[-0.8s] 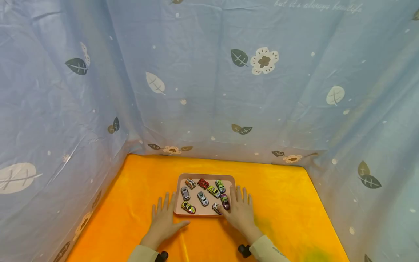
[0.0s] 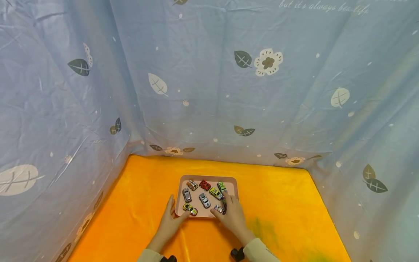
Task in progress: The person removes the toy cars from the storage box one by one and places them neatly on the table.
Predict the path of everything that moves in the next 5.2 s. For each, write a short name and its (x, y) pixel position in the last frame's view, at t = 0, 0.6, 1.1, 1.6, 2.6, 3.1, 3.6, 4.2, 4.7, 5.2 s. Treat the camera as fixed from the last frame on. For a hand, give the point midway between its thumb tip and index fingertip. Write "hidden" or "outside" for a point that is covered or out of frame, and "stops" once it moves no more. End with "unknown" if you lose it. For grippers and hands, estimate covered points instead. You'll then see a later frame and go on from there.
white and purple toy car: (219, 209) (220, 208) (220, 209) (219, 208) (245, 189) (263, 191) (263, 186) (262, 189) stops
right hand: (218, 202) (217, 205) (217, 207) (217, 208) (245, 187) (265, 189) (264, 186) (261, 189) stops

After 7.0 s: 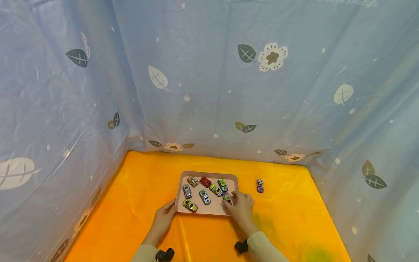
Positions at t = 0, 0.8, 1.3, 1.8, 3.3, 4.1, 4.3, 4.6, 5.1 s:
purple toy car with green roof: (227, 199) (227, 198) (229, 197) (240, 192) (266, 181) (266, 184) stops
right hand: (228, 198) (227, 202) (230, 199) (241, 195) (269, 184) (270, 187) (269, 187) (270, 185) (245, 185)

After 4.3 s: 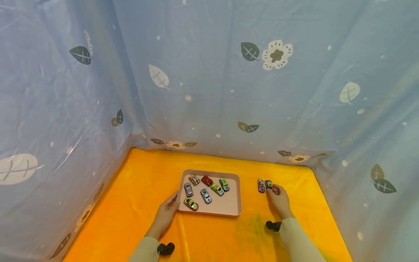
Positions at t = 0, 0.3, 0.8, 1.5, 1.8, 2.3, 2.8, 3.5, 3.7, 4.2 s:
right hand: (272, 188) (273, 186) (247, 185) (229, 182) (227, 180) (226, 182) (227, 183) stops

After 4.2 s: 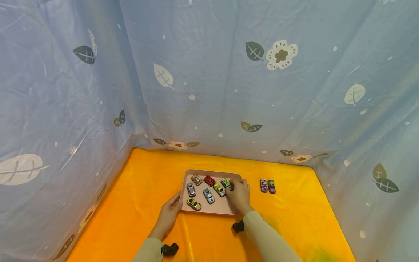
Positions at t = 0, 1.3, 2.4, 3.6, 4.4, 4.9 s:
green and blue toy car: (227, 183) (261, 179) (281, 187) stops
right hand: (228, 186) (264, 183) (285, 190) (251, 178) (228, 182) (224, 186)

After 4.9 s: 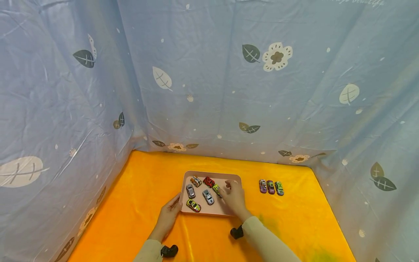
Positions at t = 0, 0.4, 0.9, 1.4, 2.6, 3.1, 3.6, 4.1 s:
lime-yellow and white toy car: (217, 190) (219, 189) (219, 189) (221, 189) (266, 182) (285, 181) (290, 186) (290, 188)
right hand: (223, 187) (221, 190) (220, 192) (222, 192) (267, 185) (287, 184) (294, 189) (294, 191)

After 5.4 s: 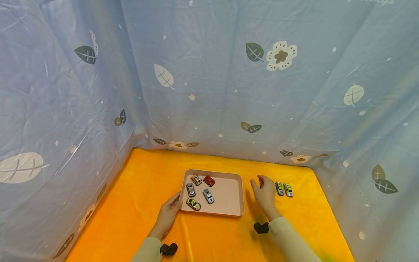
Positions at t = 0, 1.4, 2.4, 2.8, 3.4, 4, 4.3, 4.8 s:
light blue and white toy car: (208, 196) (208, 196) (209, 196) (208, 196) (222, 184) (246, 183) (256, 189) (266, 196)
right hand: (256, 179) (215, 193) (211, 200) (211, 202) (223, 190) (247, 188) (259, 195) (269, 204)

